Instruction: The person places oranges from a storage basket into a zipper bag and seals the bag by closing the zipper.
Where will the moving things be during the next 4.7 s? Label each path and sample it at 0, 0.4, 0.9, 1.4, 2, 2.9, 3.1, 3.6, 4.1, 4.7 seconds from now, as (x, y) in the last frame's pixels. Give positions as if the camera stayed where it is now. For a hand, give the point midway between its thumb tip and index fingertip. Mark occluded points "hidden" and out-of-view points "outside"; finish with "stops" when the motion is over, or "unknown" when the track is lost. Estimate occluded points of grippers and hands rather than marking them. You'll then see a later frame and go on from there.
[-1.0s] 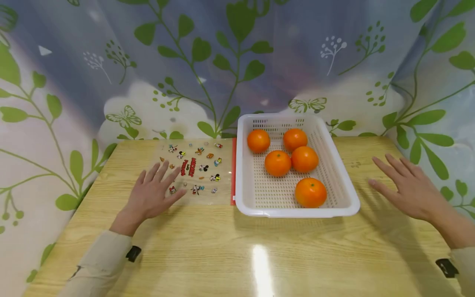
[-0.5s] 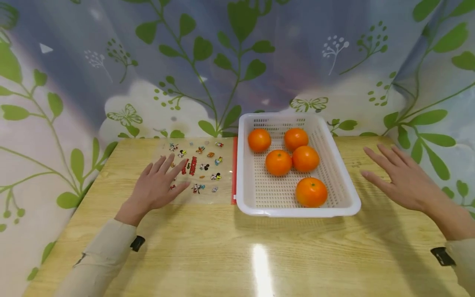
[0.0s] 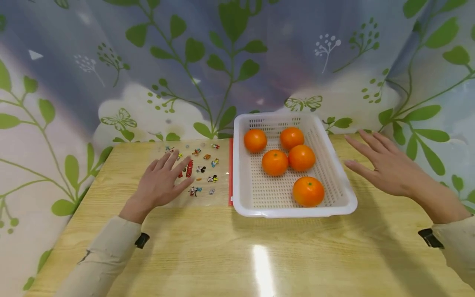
right hand: (343, 151) (333, 148) unknown

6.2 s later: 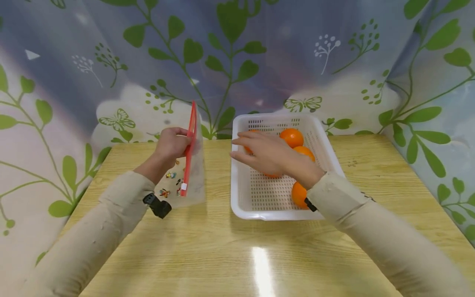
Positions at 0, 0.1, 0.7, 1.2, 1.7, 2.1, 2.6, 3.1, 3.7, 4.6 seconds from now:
clear cartoon-print bag with red zipper: (180, 167) (182, 167) (191, 169) (191, 172) (183, 154) (179, 157) (179, 157) (178, 160) (173, 163) (174, 163)
left hand: (196, 138) (197, 138) (206, 141) (207, 148) (172, 131) (167, 131) (174, 136) (177, 138) stops
right hand: (232, 149) (228, 147) (211, 147) (220, 150) (237, 155) (235, 153) (219, 154) (222, 148) (260, 142) (290, 167)

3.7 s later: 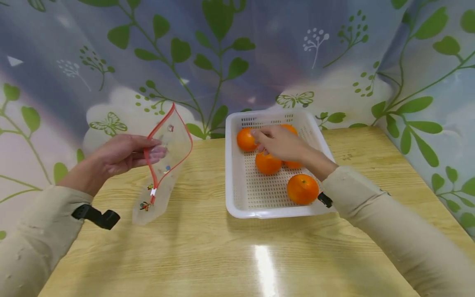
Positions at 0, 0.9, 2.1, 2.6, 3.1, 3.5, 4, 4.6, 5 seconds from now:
clear cartoon-print bag with red zipper: (165, 165) (166, 166) (168, 165) (172, 165) (171, 167) (170, 170) (171, 174) (168, 167) (171, 164)
orange: (303, 189) (303, 189) (295, 190) (287, 174) (233, 131) (187, 120) (174, 138) (183, 150) (193, 160)
left hand: (166, 143) (169, 142) (173, 139) (178, 139) (179, 142) (181, 141) (179, 143) (177, 133) (176, 129)
right hand: (252, 140) (284, 164) (289, 190) (285, 175) (240, 131) (193, 119) (179, 136) (187, 152) (197, 159)

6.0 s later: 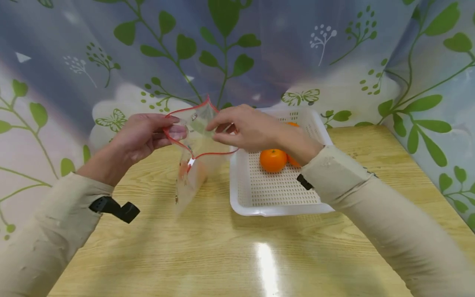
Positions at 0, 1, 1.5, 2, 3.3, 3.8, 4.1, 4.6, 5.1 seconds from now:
orange: (273, 159) (273, 159) (273, 159) (267, 158) (265, 158) (266, 156) (258, 147) (244, 118) (204, 108)
right hand: (212, 135) (264, 132) (262, 151) (263, 158) (263, 160) (263, 160) (261, 150) (256, 122) (218, 117)

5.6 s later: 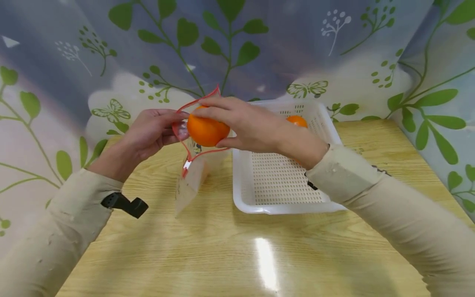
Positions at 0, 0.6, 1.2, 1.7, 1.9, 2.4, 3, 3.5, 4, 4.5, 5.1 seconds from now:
orange: (208, 126) (218, 135) (215, 148) (214, 155) (215, 154) (199, 155) stops
orange: (306, 151) (306, 151) (306, 151) (306, 151) (306, 151) (306, 151) (305, 152) (305, 154) (306, 156) (304, 149) (283, 107)
left hand: (192, 119) (195, 118) (198, 119) (199, 117) (199, 117) (198, 119) (199, 119) (197, 119) (197, 119) (199, 119) (202, 121)
right hand: (208, 134) (219, 139) (217, 133) (244, 112) (260, 110) (282, 123) (293, 141) (296, 155) (297, 156) (290, 145) (269, 105)

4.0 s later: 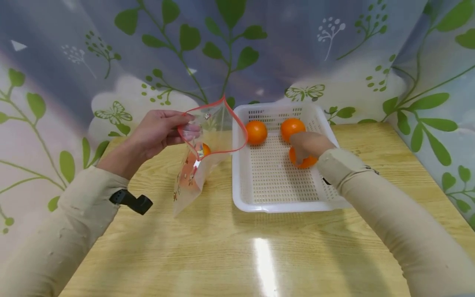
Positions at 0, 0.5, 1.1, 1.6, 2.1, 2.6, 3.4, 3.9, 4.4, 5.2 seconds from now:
orange: (198, 156) (200, 156) (201, 156) (201, 156) (203, 154) stops
orange: (303, 155) (301, 148) (279, 106) (232, 124) (216, 146) (221, 162) (217, 171) (215, 170) (212, 169) (209, 166)
right hand: (295, 158) (288, 146) (267, 107) (222, 124) (212, 146) (221, 167) (213, 154) (254, 120) (277, 119) (278, 133)

